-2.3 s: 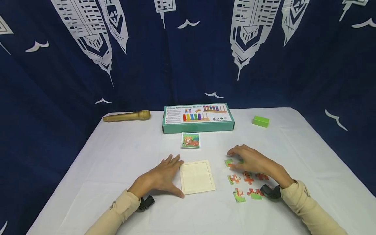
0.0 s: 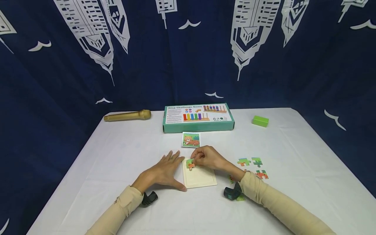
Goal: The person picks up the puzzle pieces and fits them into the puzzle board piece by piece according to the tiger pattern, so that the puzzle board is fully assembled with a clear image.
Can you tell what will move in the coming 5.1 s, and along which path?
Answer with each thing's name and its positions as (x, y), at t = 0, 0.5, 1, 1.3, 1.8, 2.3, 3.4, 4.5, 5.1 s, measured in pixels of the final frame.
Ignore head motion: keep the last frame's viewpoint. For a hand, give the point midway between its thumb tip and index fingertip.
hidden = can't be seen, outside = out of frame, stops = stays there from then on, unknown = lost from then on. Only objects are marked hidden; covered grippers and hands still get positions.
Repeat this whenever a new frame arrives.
green and orange edge puzzle piece: (244, 162) (244, 162) (244, 162) (244, 162) (244, 162) (244, 162) (243, 161) (242, 154) (213, 155)
right hand: (198, 161) (196, 161) (194, 161) (196, 159) (234, 155) (247, 163) (248, 161) (249, 156) (220, 156)

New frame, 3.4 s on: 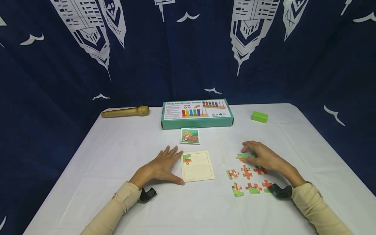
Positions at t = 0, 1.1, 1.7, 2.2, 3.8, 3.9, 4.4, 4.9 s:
green and orange edge puzzle piece: (242, 157) (241, 150) (212, 151) (197, 156) (195, 157) stops
right hand: (247, 157) (248, 151) (219, 152) (204, 155) (199, 158) stops

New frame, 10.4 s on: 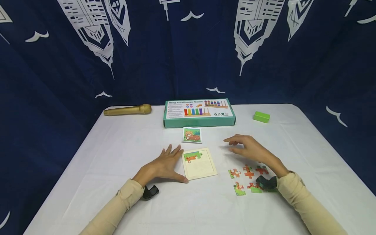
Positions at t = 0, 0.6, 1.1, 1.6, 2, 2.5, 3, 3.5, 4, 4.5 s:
green corner puzzle piece: (258, 157) (258, 157) (258, 155) (258, 151) (256, 149) (232, 145) (212, 147) (205, 154) stops
right hand: (231, 146) (257, 156) (258, 158) (260, 153) (258, 150) (236, 146) (218, 147) (211, 153) stops

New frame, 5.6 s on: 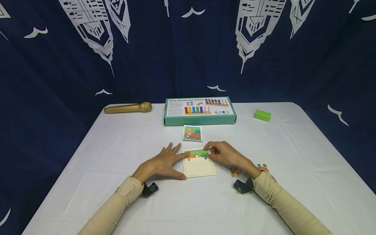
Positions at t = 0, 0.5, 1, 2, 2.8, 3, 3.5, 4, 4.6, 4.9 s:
tiger face edge puzzle piece: (235, 172) (235, 172) (235, 172) (235, 172) (235, 172) (235, 172) (234, 171) (233, 165) (221, 159) (210, 156)
right hand: (210, 154) (209, 154) (210, 155) (220, 151) (240, 170) (240, 172) (241, 173) (240, 166) (226, 159) (215, 156)

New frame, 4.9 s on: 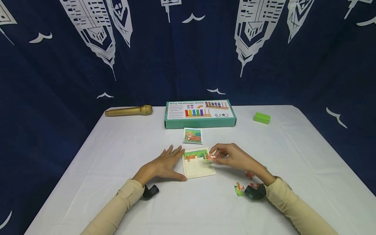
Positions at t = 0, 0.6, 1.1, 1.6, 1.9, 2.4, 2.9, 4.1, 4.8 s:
tiger face edge puzzle piece: (211, 158) (193, 159) (189, 161) stops
right hand: (215, 158) (198, 160) (195, 163) (195, 164) (195, 163) (196, 163) (202, 162) (251, 170) (253, 169)

